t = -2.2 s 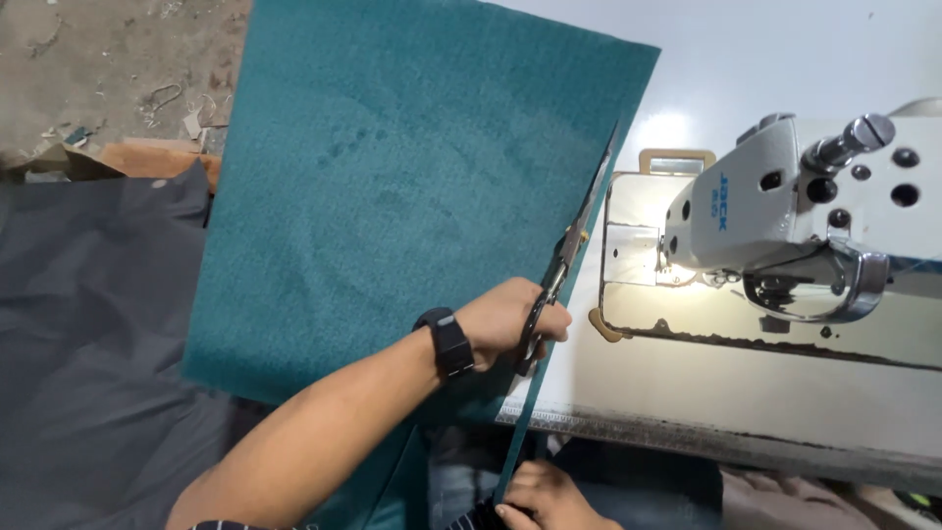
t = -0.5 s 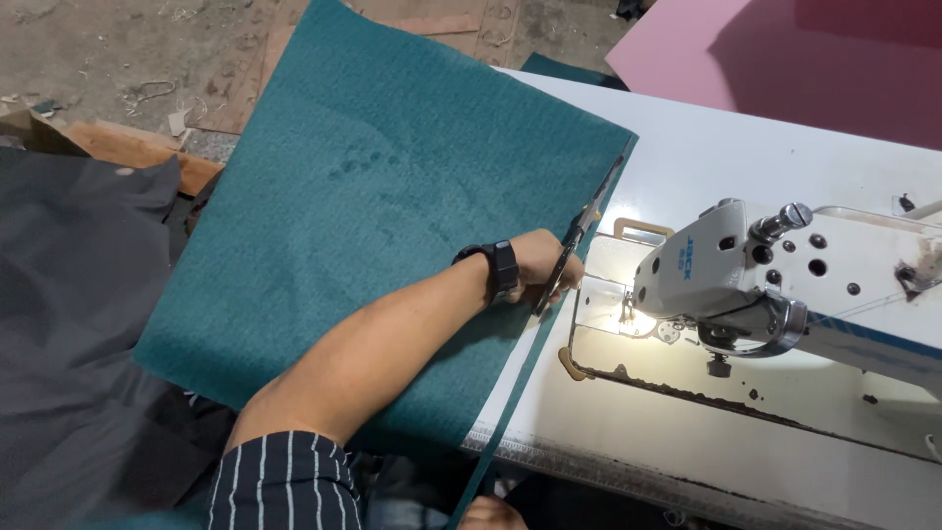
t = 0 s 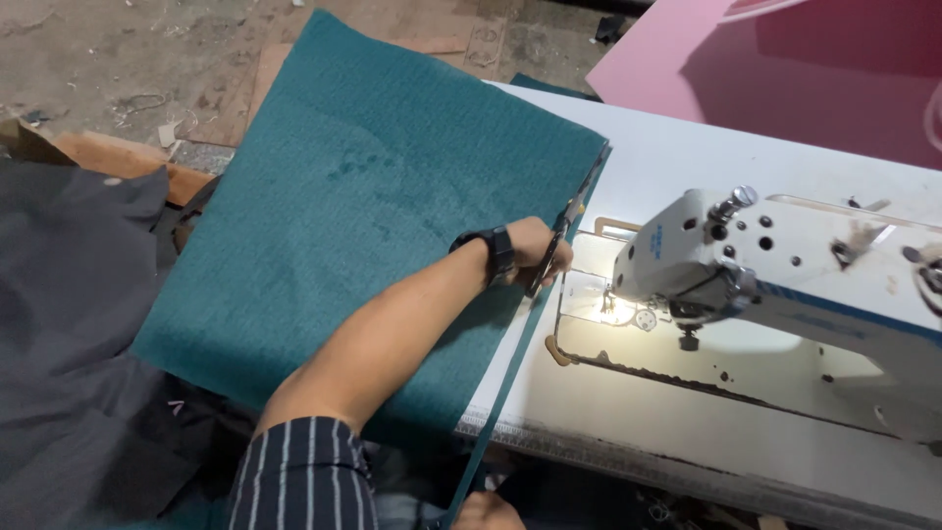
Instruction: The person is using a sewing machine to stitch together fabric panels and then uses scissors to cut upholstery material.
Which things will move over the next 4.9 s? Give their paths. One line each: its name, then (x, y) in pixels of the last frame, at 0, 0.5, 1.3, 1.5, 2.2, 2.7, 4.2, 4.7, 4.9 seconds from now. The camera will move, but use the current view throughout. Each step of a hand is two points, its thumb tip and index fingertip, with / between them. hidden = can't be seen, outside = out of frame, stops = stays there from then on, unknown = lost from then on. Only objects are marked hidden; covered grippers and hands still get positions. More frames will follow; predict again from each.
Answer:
large tailor scissors: (570, 218) (548, 439) outside outside outside outside hidden hidden hidden
plain teal fabric panel with grey backing: (371, 228) (371, 228) (371, 228) (371, 228) (371, 228) (371, 228) hidden (377, 491) outside
left hand: (559, 268)/(553, 263) (517, 472)/(523, 454) (475, 432)/(476, 395) (401, 368)/(382, 323) (401, 322)/(368, 278) (408, 316)/(362, 279) outside outside outside

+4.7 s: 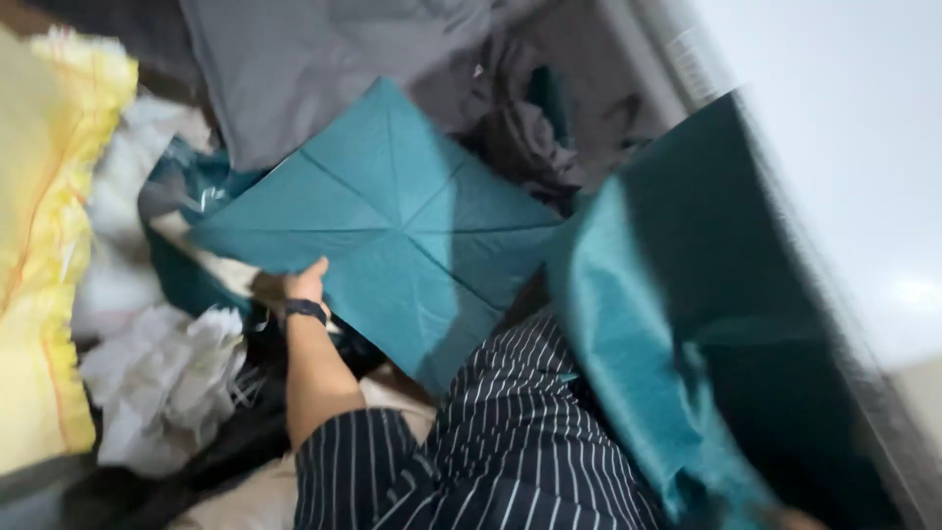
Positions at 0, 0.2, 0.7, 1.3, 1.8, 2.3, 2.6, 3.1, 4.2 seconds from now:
plain teal fabric panel with grey backing: (706, 339) (662, 372) (725, 427) (828, 501) (828, 501) (828, 501) (828, 501) (794, 496) (809, 493)
teal fabric panel with star seams: (400, 230) (407, 198) outside outside outside outside outside (863, 148) (863, 148)
left hand: (324, 257)/(305, 261) (343, 125)/(336, 111) outside (677, 204)/(667, 208) (653, 152)/(635, 133) outside outside outside/(930, 469) (716, 409)/(725, 393)
right hand: (828, 518)/(849, 486) (736, 422)/(760, 382) (636, 416)/(649, 386) (900, 450)/(879, 436) (911, 443)/outside (931, 450)/outside (910, 456)/outside outside/(697, 520) (733, 492)/(735, 472)

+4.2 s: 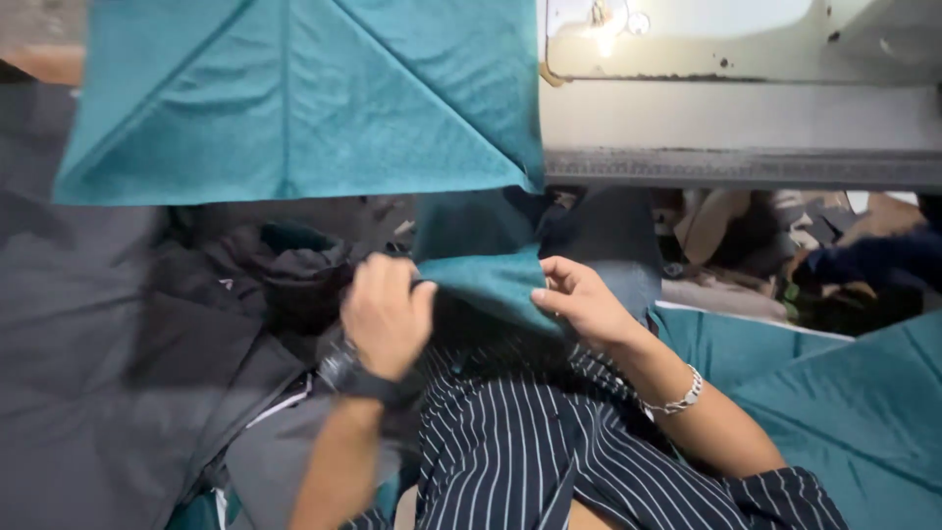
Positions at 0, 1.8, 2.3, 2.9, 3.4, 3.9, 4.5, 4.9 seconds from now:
plain teal fabric panel with grey backing: (478, 280) outside outside outside outside outside outside (350, 21)
teal fabric panel with star seams: (302, 88) (302, 88) outside outside (110, 23) outside (114, 38) (106, 65)
left hand: (440, 292)/(426, 282) outside outside outside outside outside outside (527, 17)/(505, 5)
right hand: (534, 291)/(526, 277) (434, 179)/(468, 165) (548, 180)/(538, 169) (544, 249)/(530, 241) (536, 175)/(542, 152) (566, 137)/(564, 113) (562, 138)/(534, 59) (562, 119)/(537, 80)

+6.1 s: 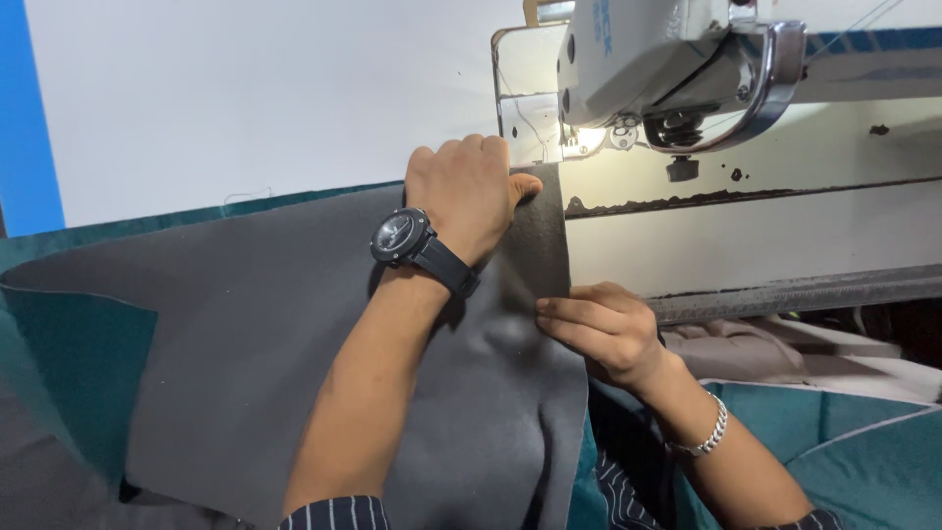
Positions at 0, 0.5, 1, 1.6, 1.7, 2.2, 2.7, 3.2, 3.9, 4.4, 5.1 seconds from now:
plain teal fabric panel with grey backing: (324, 361) (315, 357) (325, 355) (328, 363) (327, 362) (331, 348) (339, 312) (330, 338) (345, 302) (366, 294) (362, 343)
teal fabric panel with star seams: (26, 368) (1, 338) (25, 334) (32, 337) (29, 336) (8, 305) (36, 235) outside (36, 220) (52, 210) outside
left hand: (538, 181)/(495, 174) (539, 181)/(498, 174) (541, 181)/(495, 179) (538, 182)/(490, 182) (537, 181)/(493, 179) (548, 169)/(512, 172) (536, 149)/(527, 155) (548, 138)/(533, 149) (540, 226)/(539, 157) (543, 198)/(541, 144) (577, 412)/(575, 380)
right hand: (552, 324)/(544, 316) (572, 284)/(552, 212) (571, 254)/(545, 227) (570, 249)/(546, 231) (573, 247)/(549, 230) (576, 247)/(557, 213) (583, 231)/(570, 196) (589, 247)/(578, 197) (574, 216)/(564, 188) (577, 208)/(583, 187) (604, 361)/(597, 349)

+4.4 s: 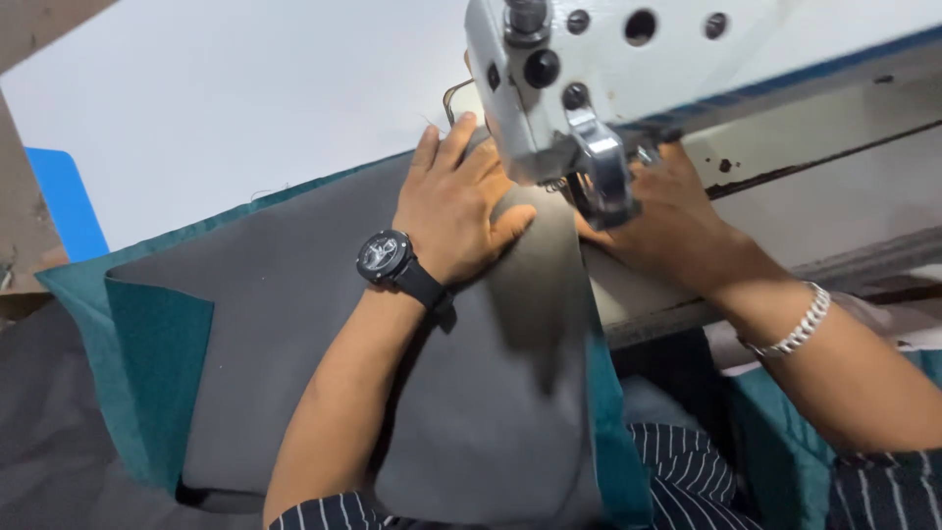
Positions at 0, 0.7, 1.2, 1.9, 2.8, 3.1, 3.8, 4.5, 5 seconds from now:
plain teal fabric panel with grey backing: (375, 339) (376, 387) (390, 388) (383, 381) (356, 298) (359, 291) (344, 288) (322, 393) (351, 408)
teal fabric panel with star seams: (91, 324) (55, 445) (80, 448) (60, 402) (90, 292) (173, 169) (62, 283) hidden hidden
left hand: (528, 214)/(516, 161) (599, 427)/(591, 395) (593, 407)/(592, 403) (518, 153)/(516, 136) (539, 68)/(512, 62) (527, 48)/(500, 41) (500, 8)/outside (571, 437)/(591, 368) (425, 375)/(359, 327)
right hand: (569, 214)/(573, 192) (626, 366)/(617, 356) (624, 352)/(627, 354) (631, 374)/(613, 362) (627, 334)/(598, 313) (624, 317)/(587, 302) (628, 290)/(628, 261) (622, 463)/(607, 433) (648, 502)/(635, 485)

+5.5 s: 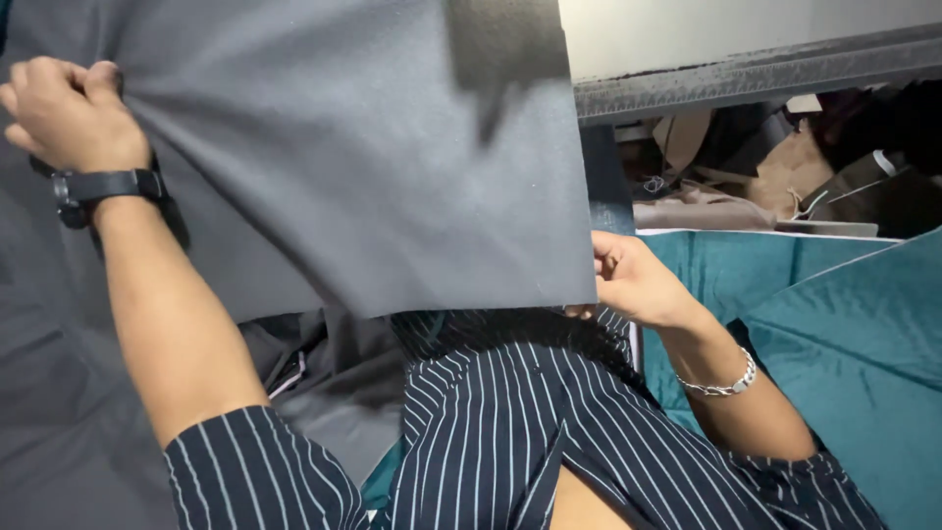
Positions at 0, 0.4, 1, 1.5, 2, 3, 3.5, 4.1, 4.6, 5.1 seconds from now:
plain teal fabric panel with grey backing: (302, 132) (310, 127) (286, 67) (283, 66) (294, 39) (272, 20) (283, 32) (265, 27) outside outside
left hand: (105, 81)/(89, 88) (128, 87)/(115, 96) (138, 92)/(125, 104) (145, 86)/(131, 103) (147, 44)/(100, 17) outside outside outside outside unknown
right hand: (565, 280)/(553, 270) (561, 267)/(546, 251) (562, 170)/(533, 154) (546, 170)/(563, 172) (561, 196)/(568, 184) (552, 191)/(534, 163) (564, 190)/(542, 163) (559, 181)/(531, 150) (553, 115)/(540, 107) (557, 37)/(541, 14)

